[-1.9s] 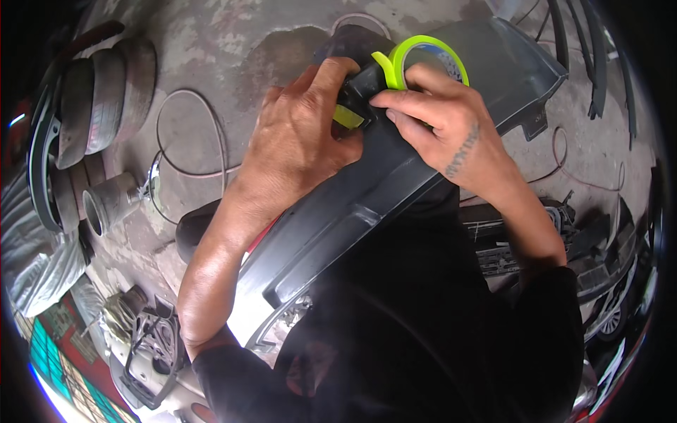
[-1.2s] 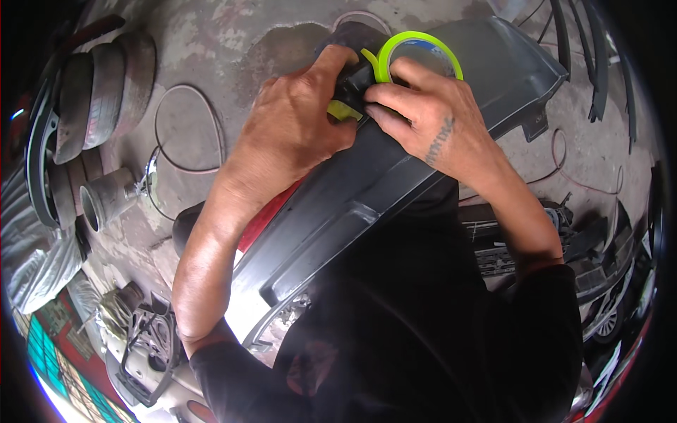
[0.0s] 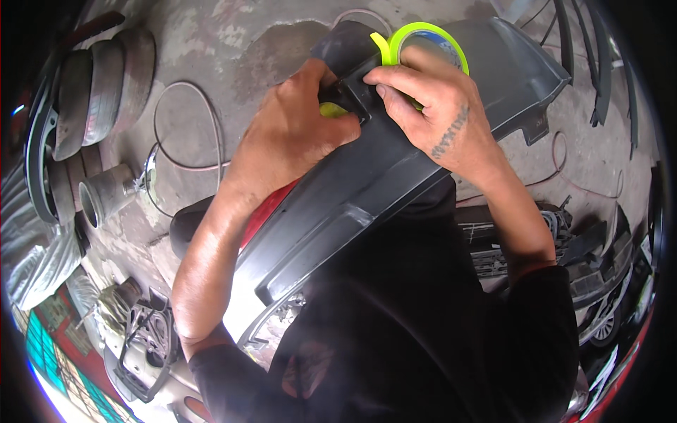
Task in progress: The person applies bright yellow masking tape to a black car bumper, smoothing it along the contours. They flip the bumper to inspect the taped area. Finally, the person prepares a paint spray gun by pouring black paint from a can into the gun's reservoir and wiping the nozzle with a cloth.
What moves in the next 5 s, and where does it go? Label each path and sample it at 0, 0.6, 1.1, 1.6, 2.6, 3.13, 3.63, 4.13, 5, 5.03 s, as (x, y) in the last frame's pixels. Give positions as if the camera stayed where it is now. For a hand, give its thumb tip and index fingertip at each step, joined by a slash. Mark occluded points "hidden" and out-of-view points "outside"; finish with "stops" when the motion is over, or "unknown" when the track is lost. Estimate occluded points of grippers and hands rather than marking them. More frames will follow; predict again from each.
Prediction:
roll of bright yellow masking tape: (427, 58) (428, 56) (416, 47) (423, 34) (423, 24) (421, 26) (419, 29) (411, 38) stops
black car bumper (spoiler) with red light strip: (357, 181) (349, 184) (341, 197) (330, 218) (302, 242) (303, 245) (311, 243) (315, 228) (319, 220) (318, 223)
left hand: (347, 121)/(333, 87) (344, 105)/(337, 102) (345, 110)/(332, 96) (280, 213)/(227, 197) (203, 278)/(203, 270) (206, 279)/(205, 271) (217, 261)/(213, 253) (243, 219)/(234, 218) (302, 144)/(292, 144) (310, 140)/(300, 138)
right hand: (386, 90)/(376, 75) (385, 89)/(376, 78) (384, 88)/(374, 76) (405, 64)/(395, 55) (411, 58)/(403, 49) (409, 58)/(401, 50) (405, 63)/(393, 54) (394, 72)/(382, 62) stops

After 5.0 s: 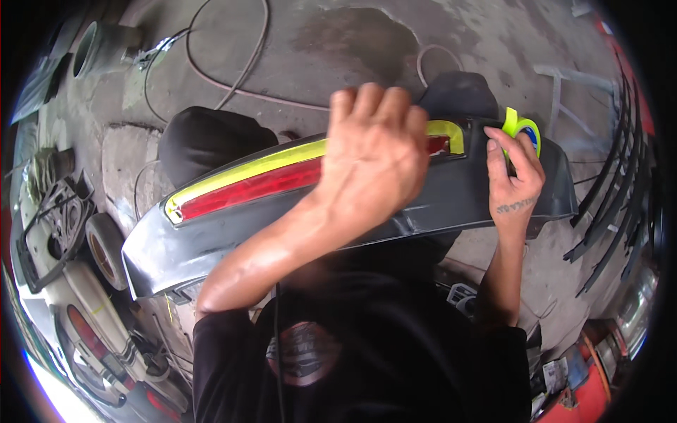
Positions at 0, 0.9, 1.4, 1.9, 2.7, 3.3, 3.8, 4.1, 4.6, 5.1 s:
roll of bright yellow masking tape: (526, 137) (535, 127) (322, 216) (297, 238) (199, 226) (198, 223) (195, 228) (199, 220) stops
black car bumper (spoiler) with red light strip: (328, 206) (300, 209) (276, 192) stops
left hand: (415, 142)/(409, 135) (211, 210)/(177, 184) (238, 233)/(225, 209) (270, 232)/(266, 222) (173, 206)/(173, 199) (180, 201)/(178, 192) (182, 199)/(181, 193) (184, 198)/(181, 194) (171, 215)/(164, 205) (193, 228)/(185, 207)
right hand: (493, 145)/(493, 131) (519, 141)/(517, 113) (346, 240)/(302, 178) (316, 246)/(257, 210) (215, 231)/(182, 221) (203, 225)/(185, 212) (198, 228)/(187, 218) (209, 224)/(189, 212) stops

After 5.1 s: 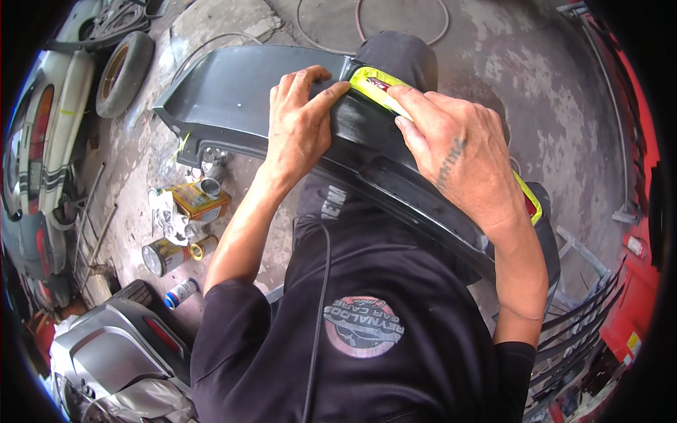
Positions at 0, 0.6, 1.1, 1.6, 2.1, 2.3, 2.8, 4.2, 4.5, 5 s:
roll of bright yellow masking tape: (400, 107) (463, 132) (504, 201) (496, 193) (510, 205) (509, 211) (497, 199) (507, 213) (507, 210) (530, 219)
left hand: (323, 107)/(345, 85) (324, 108)/(354, 79) (328, 110)/(359, 81) (340, 111)/(359, 81) (365, 120)/(379, 91) (364, 118)/(380, 90) (370, 119)/(381, 90) (421, 159)/(442, 133) (434, 169)/(457, 147) (453, 179)/(477, 163)
right hand: (408, 120)/(401, 94) (477, 148)/(465, 99) (510, 195)/(499, 175) (504, 191)/(493, 172) (510, 194)/(496, 174) (512, 199)/(497, 180) (507, 194)/(492, 174) (513, 213)/(506, 193) (514, 207)/(506, 191) (531, 220)/(524, 201)

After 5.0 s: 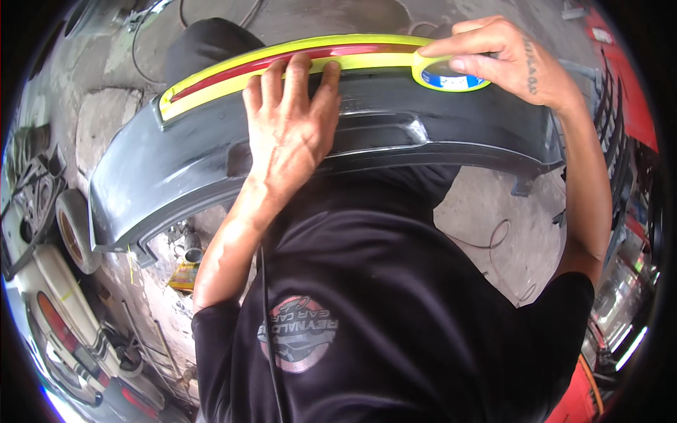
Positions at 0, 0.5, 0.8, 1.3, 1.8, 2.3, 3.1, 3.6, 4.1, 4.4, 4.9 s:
roll of bright yellow masking tape: (451, 70) (470, 85) (465, 85) (480, 90) (500, 95) (484, 90) (478, 81) (482, 85) (479, 85) (476, 66) (536, 64)
left hand: (331, 99)/(335, 64) (328, 102)/(335, 66) (328, 102)/(341, 65) (373, 94)/(381, 63) (366, 94)/(388, 60) (364, 94)/(386, 61) (427, 92)/(446, 66) (429, 90)/(449, 68) (429, 86)/(453, 67) (421, 82)/(449, 69) (427, 90)/(452, 67)
right hand: (452, 70)/(428, 55) (467, 76)/(451, 63) (461, 77)/(447, 63) (465, 78)/(446, 62) (493, 84)/(488, 78) (484, 79)/(467, 65) (480, 77)/(466, 68) (478, 75)/(474, 69) (476, 75)/(473, 68) (486, 77)/(493, 79) (528, 39)/(514, 17)

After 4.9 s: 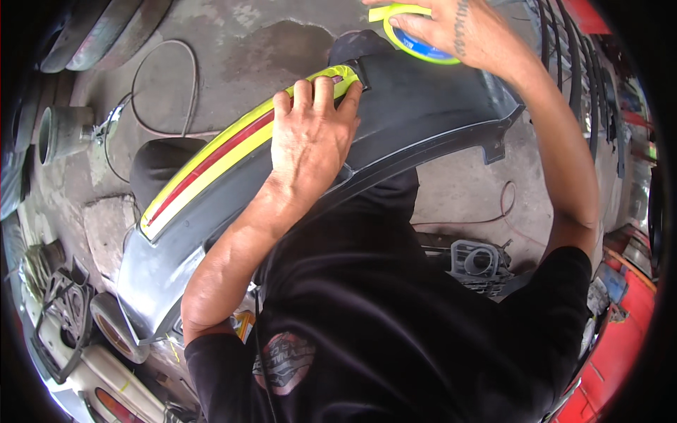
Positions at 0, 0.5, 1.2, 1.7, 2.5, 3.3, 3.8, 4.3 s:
roll of bright yellow masking tape: (423, 35) (438, 70) (428, 84) (396, 79) (259, 148) (216, 172) (211, 191) (188, 203)
black car bumper (spoiler) with red light strip: (264, 196) (272, 197) (268, 192) (273, 195) (233, 217) stops
left hand: (344, 119)/(354, 86) (338, 81)/(328, 51) (349, 79)/(328, 91) (341, 84)/(321, 69) (193, 194)/(181, 180) (188, 208)/(188, 198) (190, 212)/(197, 207) (154, 226)/(136, 228)
right hand: (399, 14)/(376, 0) (433, 45)/(423, 27) (422, 61)/(416, 44) (391, 87)/(378, 51) (275, 147)/(234, 130) (228, 188)/(192, 164) (227, 204)/(188, 189) (204, 208)/(166, 196)

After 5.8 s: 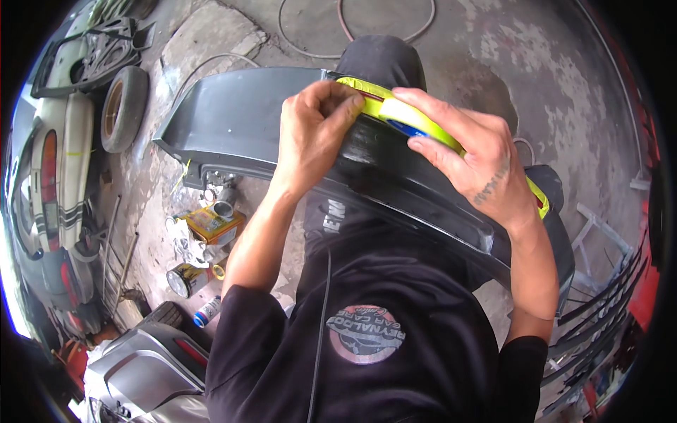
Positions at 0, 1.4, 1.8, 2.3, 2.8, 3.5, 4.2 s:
roll of bright yellow masking tape: (421, 125) (409, 114) (410, 115) (460, 124) (496, 183) (498, 185) (509, 193)
left hand: (357, 99)/(354, 99) (334, 83)/(320, 75) (339, 112)/(339, 80) (352, 119)/(344, 80) (350, 120)/(350, 80) (386, 139)/(385, 92) (387, 140)/(393, 93)
right hand: (420, 142)/(407, 99) (422, 109)/(421, 109) (417, 116)/(410, 106) (467, 127)/(446, 99) (490, 160)/(475, 145) (488, 158)/(473, 144) (510, 183)/(497, 166)

